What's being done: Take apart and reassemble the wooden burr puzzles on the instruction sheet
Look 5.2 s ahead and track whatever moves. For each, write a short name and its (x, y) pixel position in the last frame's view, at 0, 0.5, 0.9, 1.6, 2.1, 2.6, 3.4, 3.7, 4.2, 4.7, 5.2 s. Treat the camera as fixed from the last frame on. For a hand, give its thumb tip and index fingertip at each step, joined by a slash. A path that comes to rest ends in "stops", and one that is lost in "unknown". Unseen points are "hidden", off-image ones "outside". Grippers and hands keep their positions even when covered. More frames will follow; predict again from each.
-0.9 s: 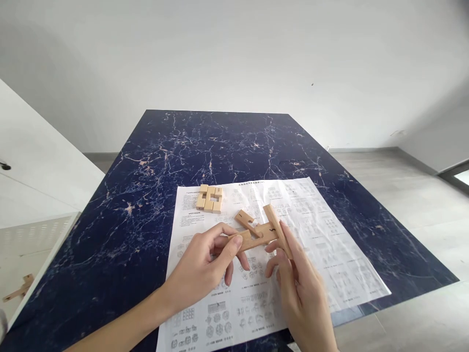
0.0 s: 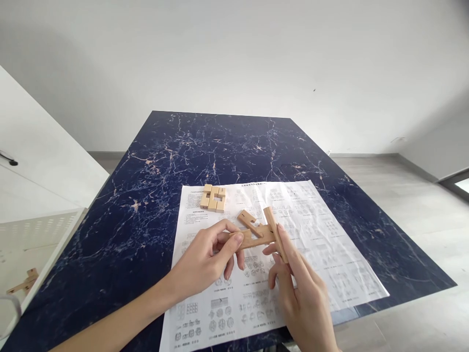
flat notched wooden slat marked 3: (254, 238) (255, 239) (251, 238) (253, 236) (262, 237) (262, 238) (263, 235) (264, 233) stops
flat slotted wooden slat marked 2: (276, 234) (277, 237) (274, 234) (266, 234) (249, 242) (250, 245) (252, 244) stops
left hand: (248, 234)/(244, 247) (249, 236)/(244, 250) (247, 236)/(244, 250) (246, 235)/(243, 248) (247, 241)/(253, 249) (247, 241)/(251, 250) (248, 239)/(251, 249) (248, 239)/(251, 248) (248, 239)/(254, 248) (247, 238)/(253, 250) (248, 238)/(251, 251)
right hand: (281, 262)/(278, 227) (282, 264)/(281, 231) (278, 262)/(279, 229) (266, 265)/(267, 229) (259, 273)/(251, 243) (259, 274)/(255, 248) (259, 269)/(257, 242) (260, 270)/(259, 241) (263, 270)/(260, 243) (263, 269)/(263, 242) (259, 269)/(257, 240)

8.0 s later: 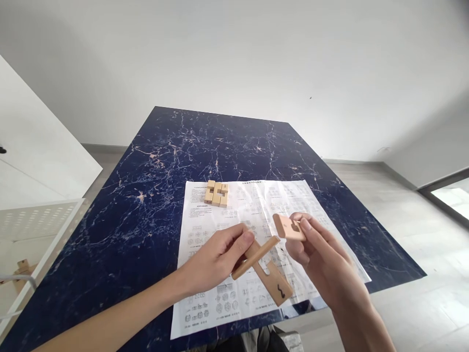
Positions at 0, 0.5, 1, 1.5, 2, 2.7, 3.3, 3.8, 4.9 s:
flat notched wooden slat marked 3: (267, 272) (266, 278) (265, 280) (263, 282) (260, 285) (263, 276) (322, 193) (311, 193) (311, 193)
flat notched wooden slat marked 1: (290, 229) (281, 248) (279, 251) (261, 256) (247, 264) (246, 258) (319, 187) (305, 188) (305, 188)
flat slotted wooden slat marked 2: (256, 257) (253, 265) (251, 266) (248, 265) (265, 258) (266, 255) (314, 195) (316, 187) (316, 187)
left hand: (258, 233)/(243, 258) (259, 238)/(246, 261) (261, 237)/(247, 261) (259, 233)/(250, 254) (259, 234)/(249, 255) (255, 226)/(245, 249) (254, 232)/(254, 237) (257, 235)/(254, 240) (224, 207)/(218, 178)
right hand: (303, 218)/(289, 225) (288, 232)/(277, 243) (285, 234)/(275, 244) (270, 245)/(264, 253) (262, 253)/(264, 266) (273, 257)/(266, 263) (327, 191)/(335, 196) unknown

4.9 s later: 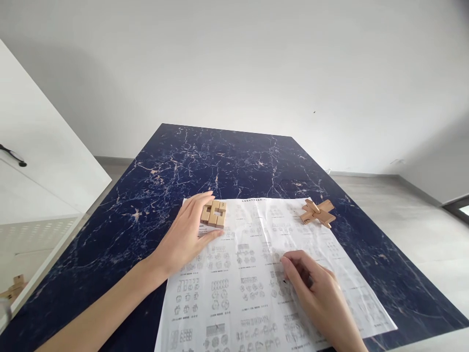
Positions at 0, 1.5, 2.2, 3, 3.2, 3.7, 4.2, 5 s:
pale notched wooden block marked 2: (206, 212) (209, 231) (220, 256) (198, 270) (220, 238) (228, 238) (222, 228) (217, 223)
pale notched wooden block marked 1: (214, 213) (217, 230) (229, 256) (213, 272) stops
pale notched wooden block marked 3: (221, 214) (225, 231) (240, 258) (232, 258) (237, 263) (238, 257) stops
left hand: (222, 229)/(216, 197) (233, 247)/(230, 215) (247, 296)/(246, 234) (203, 233)/(238, 227) (225, 245)/(233, 224) (241, 262)/(237, 222) (236, 242)/(226, 209) (230, 234)/(221, 205)
right hand: (283, 260)/(283, 272) (281, 260)/(282, 273) (282, 259)/(282, 271) (224, 272)/(220, 259) (237, 254)/(239, 254) (234, 254)/(241, 263) (242, 273)/(245, 251) (235, 272)/(228, 263)

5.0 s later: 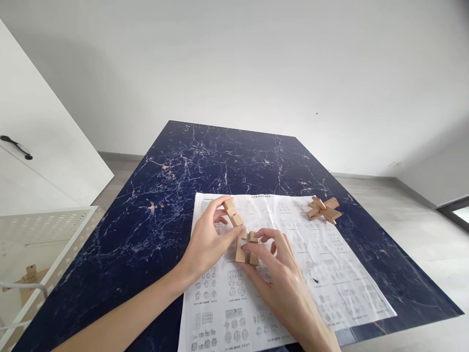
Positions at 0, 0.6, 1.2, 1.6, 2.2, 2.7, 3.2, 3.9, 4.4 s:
pale notched wooden block marked 2: (233, 213) (231, 211) (241, 217) (250, 226) (240, 219) (232, 221) stops
pale notched wooden block marked 1: (241, 246) (241, 246) (241, 246) (241, 246) (241, 246) (241, 246) (251, 247) (266, 230) (267, 249)
pale notched wooden block marked 3: (254, 248) (255, 248) (273, 245) (298, 239) (283, 243) (272, 248) (272, 250) (287, 246) (277, 256)
left hand: (245, 224)/(235, 198) (242, 220)/(231, 196) (254, 231)/(243, 198) (259, 246)/(252, 206) (249, 233)/(242, 204) (236, 231)/(231, 209) (253, 260)/(237, 255) (262, 239)/(253, 223) (273, 267)/(271, 234)
right hand: (249, 260)/(243, 252) (252, 266)/(244, 257) (273, 262)/(272, 256) (302, 255)/(299, 247) (283, 251)/(284, 252) (271, 261)/(272, 257) (269, 263)/(271, 258) (288, 256)/(287, 250) (277, 266)/(272, 262)

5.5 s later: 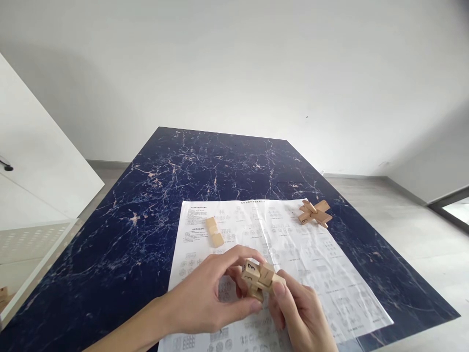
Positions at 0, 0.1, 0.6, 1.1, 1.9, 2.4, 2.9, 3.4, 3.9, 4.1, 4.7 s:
pale notched wooden block marked 2: (215, 232) (215, 232) (215, 232) (215, 232) (214, 238) (220, 246) (233, 266) (243, 281) (255, 272) (257, 270) (254, 261)
pale notched wooden block marked 1: (255, 285) (256, 287) (255, 303) (257, 300) (200, 218) (211, 225) (239, 253) (231, 238) (233, 239) (231, 237) (238, 248)
pale notched wooden block marked 3: (264, 277) (264, 278) (259, 287) (257, 285) (207, 209) (217, 219) (239, 246) (229, 228) (231, 231) (230, 229) (238, 239)
left hand: (261, 307)/(268, 272) (263, 308)/(267, 273) (261, 284)/(258, 286) outside/(266, 280) (196, 206)/(212, 228) (210, 214)/(224, 240) (254, 278)/(248, 241) (247, 252)/(230, 217) (249, 256)/(235, 220) (248, 253)/(234, 219) (252, 267)/(240, 225)
right hand: (271, 280)/(280, 320) (271, 278)/(281, 320) (269, 282)/(281, 330) (273, 277)/(281, 336) (269, 274)/(270, 321) (263, 276)/(270, 317) (239, 300)/(234, 277) (243, 294)/(241, 289) (258, 278)/(254, 271) (265, 274)/(260, 267) (266, 253)/(248, 247)

